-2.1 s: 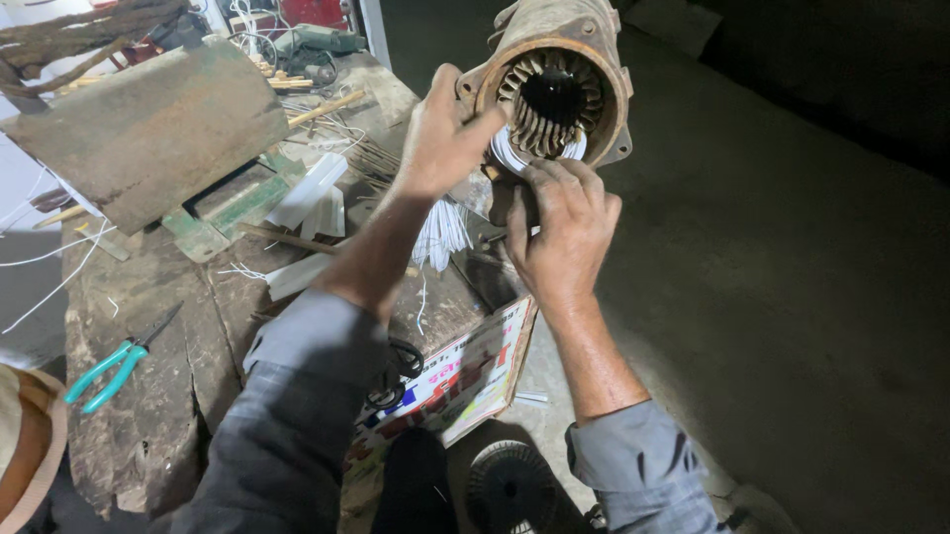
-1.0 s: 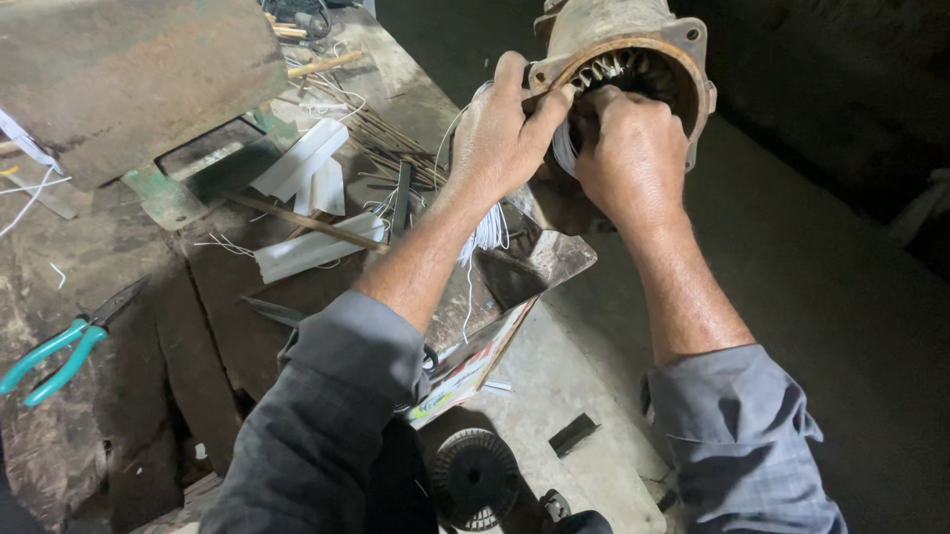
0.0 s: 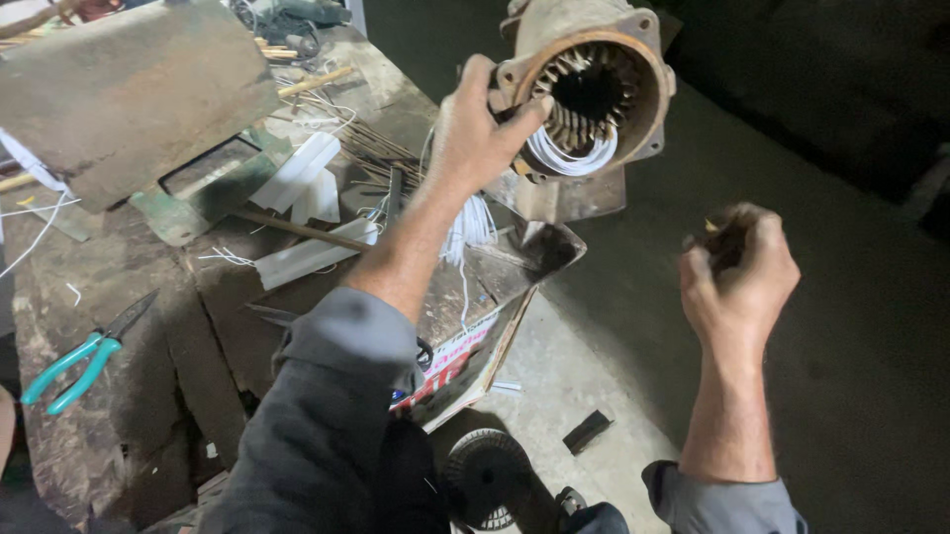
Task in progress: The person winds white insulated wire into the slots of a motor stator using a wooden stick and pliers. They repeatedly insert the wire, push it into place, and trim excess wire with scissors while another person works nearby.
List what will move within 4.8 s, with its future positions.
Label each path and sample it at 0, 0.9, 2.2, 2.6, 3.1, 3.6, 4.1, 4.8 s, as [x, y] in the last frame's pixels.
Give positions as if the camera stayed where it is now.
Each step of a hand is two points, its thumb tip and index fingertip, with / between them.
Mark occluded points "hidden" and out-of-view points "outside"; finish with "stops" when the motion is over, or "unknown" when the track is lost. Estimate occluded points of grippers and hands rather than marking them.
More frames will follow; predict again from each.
left hand: [541, 101]/[501, 88] [532, 93]/[503, 90] [510, 84]/[494, 73] [528, 96]/[499, 76] [554, 140]/[545, 116] [553, 163]/[543, 140] [558, 171]/[542, 153] [571, 141]/[504, 40]
right hand: [704, 246]/[719, 226] [564, 308]/[574, 312] [552, 282]/[562, 281] [576, 182]/[585, 165] [577, 167]/[581, 157] [576, 174]/[580, 163] [571, 170]/[580, 165] [600, 146]/[627, 126]

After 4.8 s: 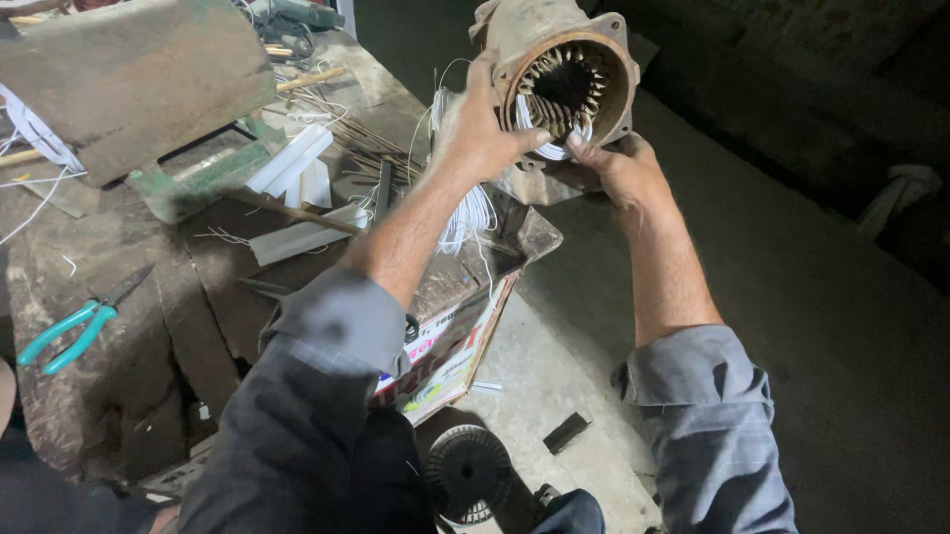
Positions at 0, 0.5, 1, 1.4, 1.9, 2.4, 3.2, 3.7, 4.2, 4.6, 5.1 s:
rusty motor stator with white wire coil: [558, 82] [564, 87] [558, 85] [558, 83] [556, 75] [559, 75] [559, 77] [558, 88] [547, 116] stops
left hand: [549, 133]/[492, 41] [548, 142]/[497, 70] [559, 150]/[494, 79] [560, 154]/[497, 83] [508, 121]/[501, 48] [497, 122]/[498, 69] [543, 112]/[497, 84] [542, 98]/[494, 75] [411, 144]/[402, 145] [419, 275]/[414, 265] [401, 213]/[397, 212]
right hand: [576, 140]/[600, 125] [571, 157]/[594, 137] [590, 153]/[599, 126] [589, 149]/[614, 131] [574, 146]/[603, 125] [561, 157]/[570, 146] [635, 156]/[645, 155] [612, 254]/[618, 258] [568, 366]/[570, 360] [519, 398]/[522, 389] [526, 448]/[528, 443]

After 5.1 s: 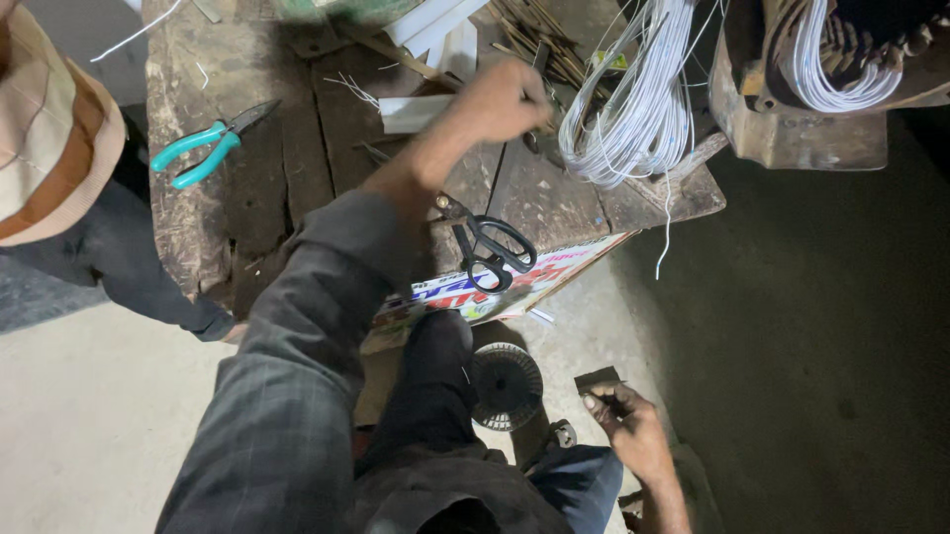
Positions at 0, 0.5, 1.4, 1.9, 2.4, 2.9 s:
long flat wooden stick: [423, 70] [423, 70] [423, 70] [423, 70] [463, 107] [748, 188]
left hand: [550, 111]/[545, 108] [544, 89]/[546, 83] [536, 107]/[543, 96] [532, 135]/[536, 112] [533, 100]/[541, 71] [583, 162]/[592, 157]
right hand: [588, 401]/[590, 396] [566, 412]/[569, 405] [561, 396]/[565, 388] [561, 394]/[563, 387] [575, 381]/[577, 375] [624, 291]/[660, 258]

